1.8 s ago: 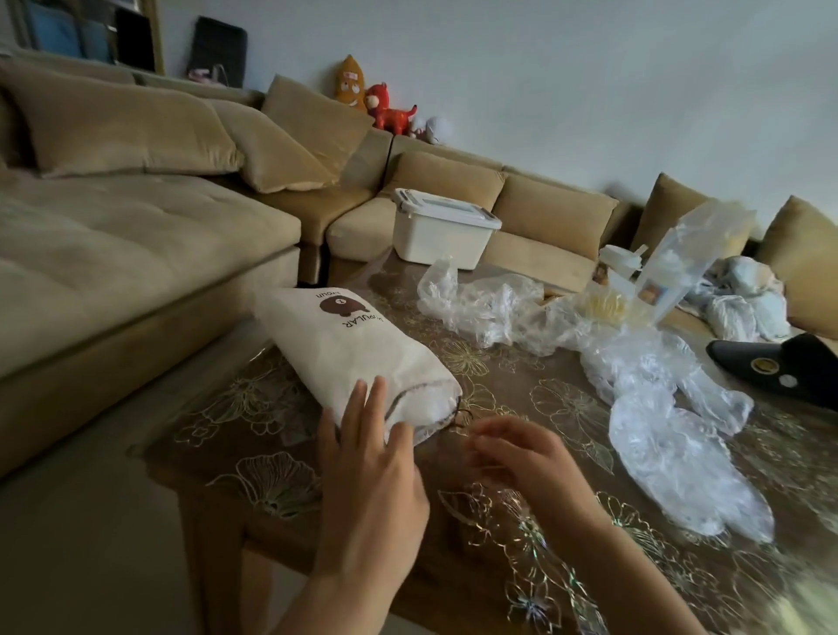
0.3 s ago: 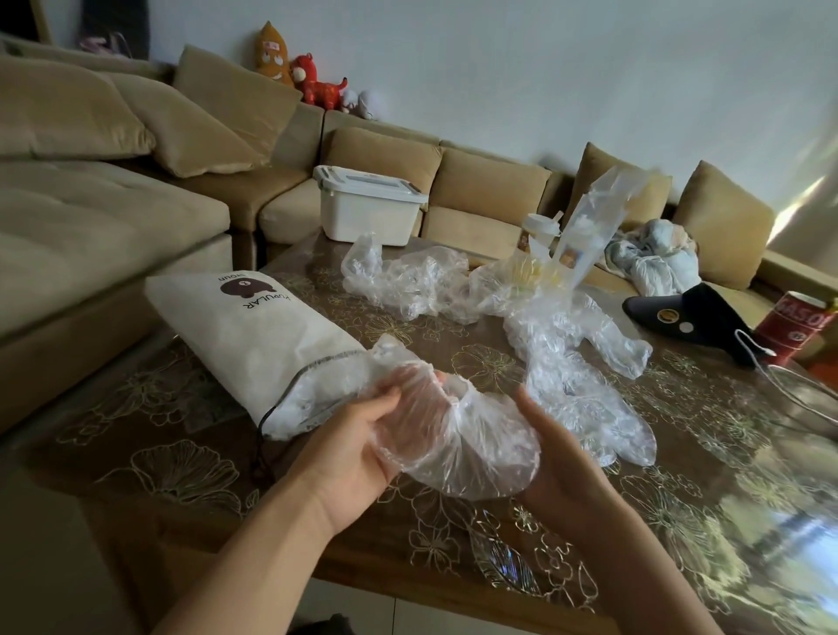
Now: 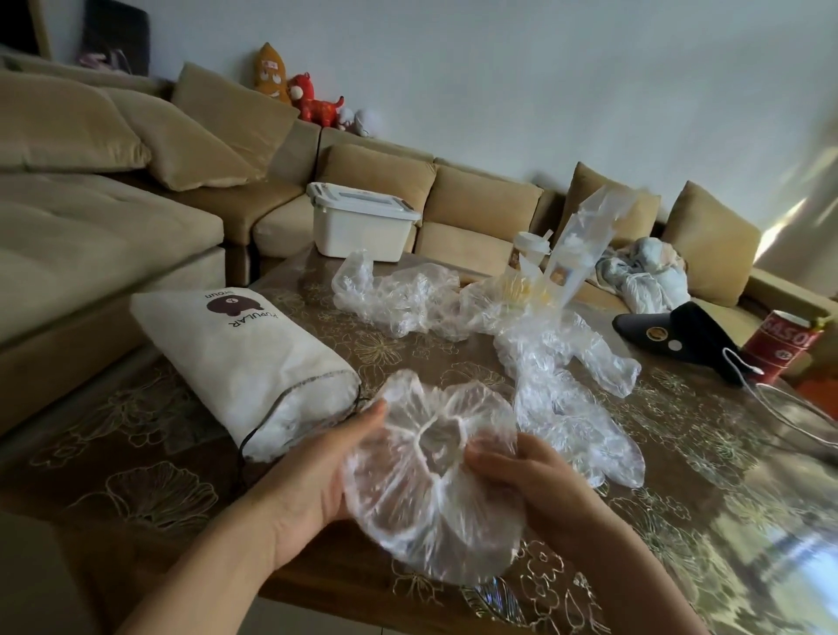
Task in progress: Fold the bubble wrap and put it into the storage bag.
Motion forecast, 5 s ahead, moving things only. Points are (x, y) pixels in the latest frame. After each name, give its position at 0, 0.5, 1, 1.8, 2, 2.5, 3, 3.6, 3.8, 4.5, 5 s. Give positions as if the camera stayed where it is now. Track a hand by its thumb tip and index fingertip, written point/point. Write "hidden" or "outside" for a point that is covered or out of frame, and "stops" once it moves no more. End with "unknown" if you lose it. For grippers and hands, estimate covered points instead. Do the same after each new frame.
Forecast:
clear elastic plastic cover: (436, 474) (435, 484) (438, 490) (441, 475) (438, 469) (448, 481) (436, 470) (453, 500) (435, 488) (400, 494) (335, 454)
left hand: (402, 417)/(416, 434) (361, 466)/(374, 469) (426, 467)/(426, 418) (409, 487)/(416, 488) (412, 496)/(406, 485) (398, 455)/(394, 477) (386, 437)/(373, 448) (395, 386)/(406, 407) (427, 433)/(417, 435) (360, 385)/(401, 435) (342, 438)/(359, 445)
right hand: (465, 460)/(456, 456) (497, 473)/(477, 467) (451, 487)/(442, 435) (473, 533)/(465, 520) (468, 556)/(462, 493) (483, 467)/(497, 508) (480, 456)/(496, 445) (444, 464)/(440, 455) (433, 454)/(433, 439) (441, 443)/(396, 458) (387, 485)/(336, 385)

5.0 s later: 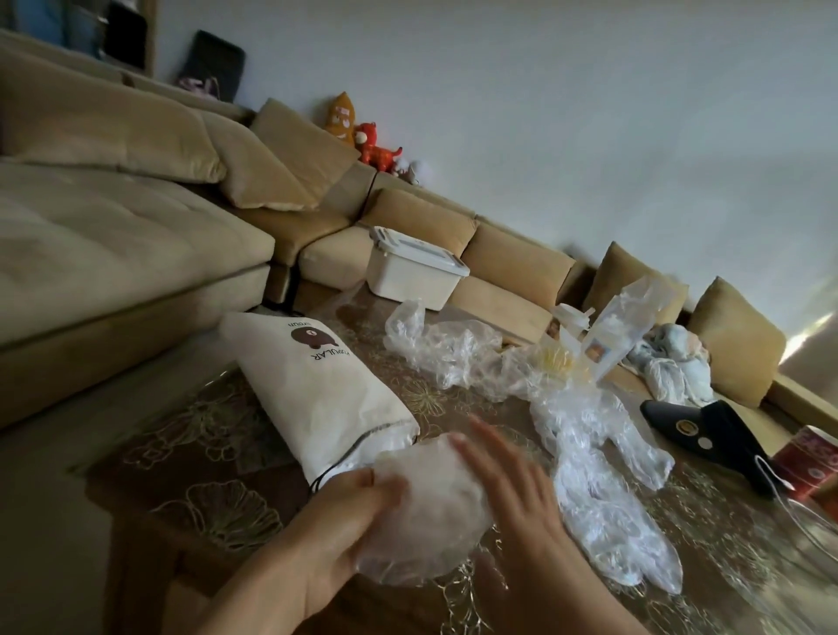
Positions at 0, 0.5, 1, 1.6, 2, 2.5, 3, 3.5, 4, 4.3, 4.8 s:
clear elastic plastic cover: (423, 508) (431, 493) (438, 481) (468, 476) (451, 506) (441, 481) (419, 493) hidden hidden hidden hidden
clear elastic plastic cover: (619, 528) (619, 528) (619, 528) (619, 528) (619, 528) (619, 528) (619, 528) (619, 528) (619, 528) (619, 528) (627, 503)
left hand: (413, 489)/(434, 501) (420, 486)/(440, 502) (415, 471)/(437, 466) (462, 483)/(487, 476) (456, 451)/(501, 478) (441, 473)/(459, 457) (354, 503)/(374, 466) (362, 444)/(360, 405) (351, 468)/(365, 439) (393, 469)/(399, 463) (511, 481)/(518, 474)
right hand: (456, 546)/(435, 442) (418, 489)/(438, 527) (454, 506)/(506, 447) (463, 493)/(468, 433) (458, 519)/(468, 423) (473, 475)/(469, 456) (425, 488)/(419, 488) (330, 447)/(329, 445) (388, 459)/(378, 449) (558, 519)/(558, 497) (586, 540)/(585, 514)

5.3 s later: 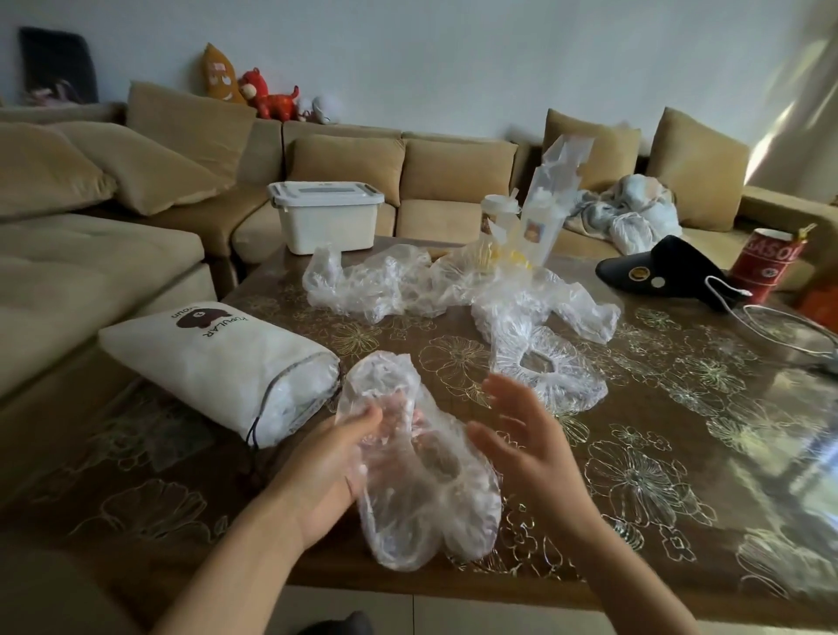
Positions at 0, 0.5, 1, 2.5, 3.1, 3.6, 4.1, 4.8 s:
clear elastic plastic cover: (419, 465) (421, 419) (458, 478) (436, 449) (363, 407) (344, 487) (344, 481) (329, 456)
left hand: (391, 416)/(412, 406) (353, 380)/(368, 371) (394, 485)/(405, 499) (413, 436)/(406, 432) (364, 405)/(378, 396) (340, 449)/(346, 453) (328, 427)/(336, 432) (349, 454)/(364, 442)
right hand: (457, 430)/(475, 373) (470, 393)/(469, 383) (505, 513)/(487, 489) (497, 396)/(498, 393) (388, 375)/(359, 390) (363, 464)/(360, 470) (399, 475)/(363, 459) (394, 493)/(382, 403)

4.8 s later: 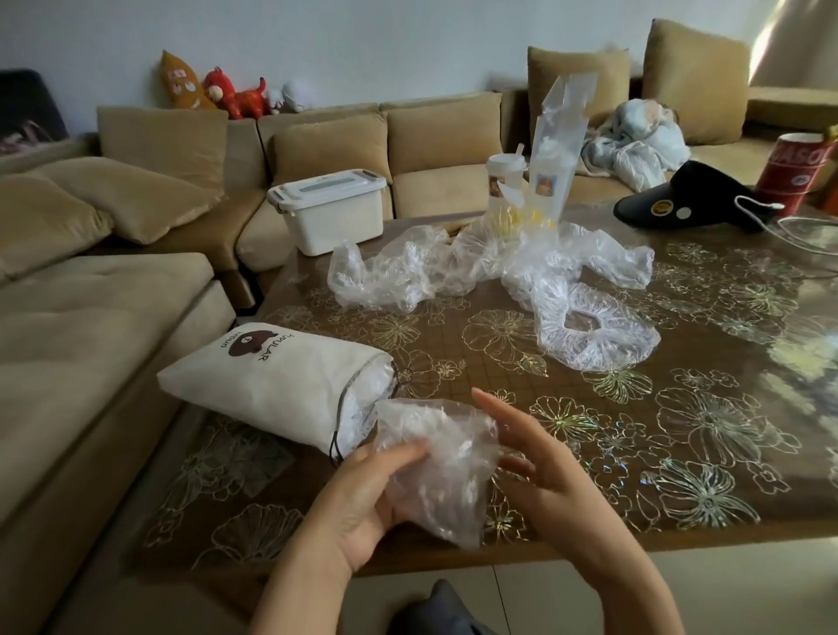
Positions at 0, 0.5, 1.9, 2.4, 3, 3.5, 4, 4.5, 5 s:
white drawstring storage bag with bear print: (284, 384) (284, 384) (284, 384) (284, 384) (284, 384) (283, 376) (306, 379) (310, 373) (319, 364)
clear elastic plastic cover: (439, 465) (432, 426) (447, 440) (426, 437) (437, 422) (428, 442) hidden hidden hidden
left hand: (439, 452)/(444, 437) (441, 440)/(452, 424) (474, 434)/(477, 445) (419, 398)/(470, 420) (426, 406)/(420, 391) (351, 414)/(334, 364) (318, 432)/(306, 395) (347, 458)/(360, 428) (388, 419)/(399, 410)
right hand: (488, 481)/(461, 399) (442, 450)/(435, 452) (464, 457)/(460, 439) (445, 432)/(433, 451) (453, 426)/(458, 426) (445, 435)/(448, 419) (321, 417)/(330, 442) (349, 429)/(337, 427) (551, 375)/(564, 347)

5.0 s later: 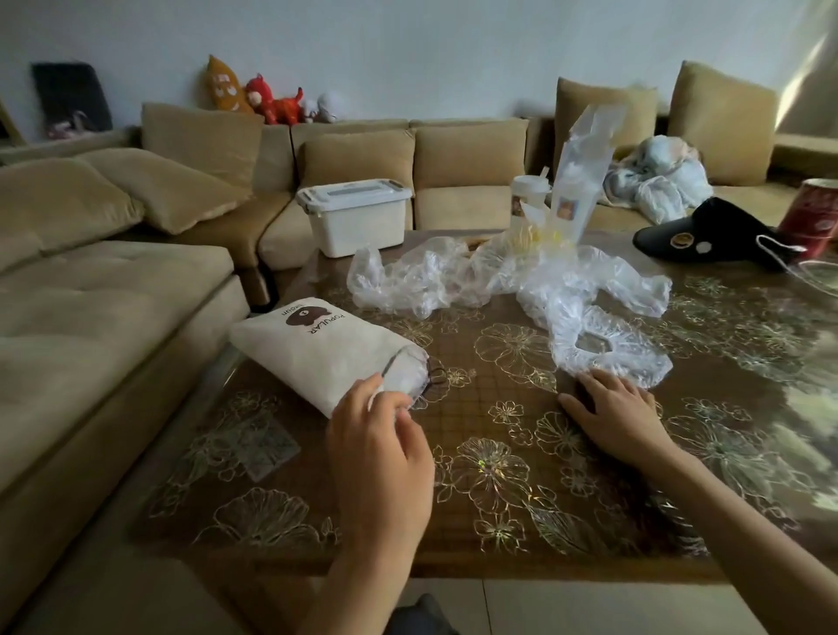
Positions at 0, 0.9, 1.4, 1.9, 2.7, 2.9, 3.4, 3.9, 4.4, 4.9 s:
clear elastic plastic cover: (609, 350) (520, 445) (507, 445) (498, 451) (510, 417) (504, 464) (433, 498) (438, 496) (459, 547) (446, 549)
left hand: (399, 413)/(410, 406) (509, 472)/(543, 435) (456, 433)/(467, 459) (451, 432)/(450, 430) (499, 417)/(500, 410) (467, 424)/(469, 424) (417, 443)/(427, 439) (408, 451)/(415, 446) (433, 462)/(444, 458) (463, 495)/(471, 478)
right hand: (561, 391)/(575, 365) (596, 502)/(555, 448) (568, 431)/(582, 452) (547, 414)/(552, 399) (522, 396)/(493, 417) (489, 425)/(485, 426) (451, 462)/(431, 450) (481, 445)/(469, 457) (472, 489)/(467, 477) (471, 498)/(448, 490)

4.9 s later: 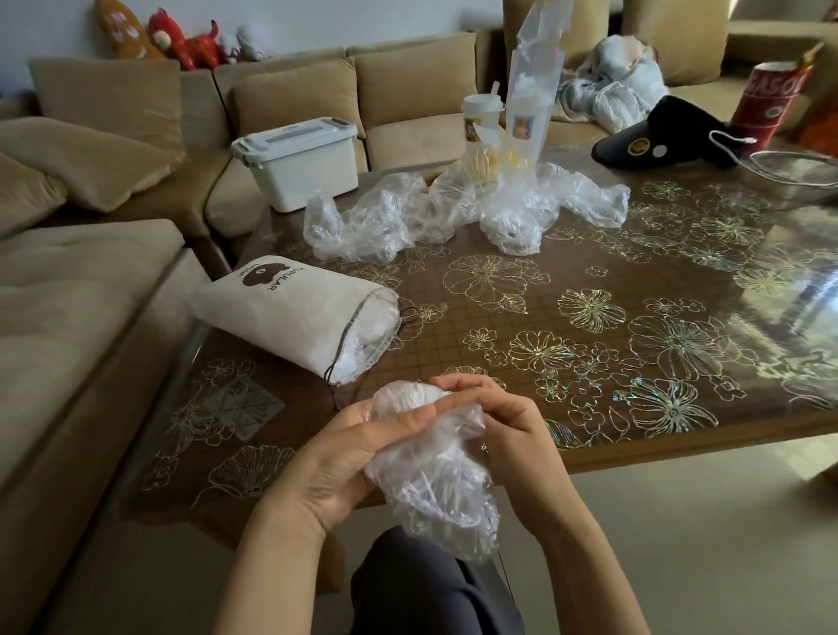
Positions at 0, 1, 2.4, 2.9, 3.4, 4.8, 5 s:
white drawstring storage bag with bear print: (299, 316) (299, 316) (299, 316) (299, 316) (299, 316) (290, 323) (285, 326)
clear elastic plastic cover: (435, 467) (433, 413) (459, 414) (471, 410) (461, 413) hidden hidden
left hand: (442, 416)/(450, 401) (431, 416)/(432, 390) (450, 402)/(486, 416) (475, 398)/(495, 406) (451, 410)/(461, 414) (323, 388)/(329, 351) (327, 397)/(333, 367)
right hand: (452, 419)/(427, 414) (440, 407)/(455, 358) (458, 416)/(448, 400) (482, 426)/(465, 405) (467, 407)/(468, 393) (372, 333)/(375, 313) (385, 314)/(384, 304)

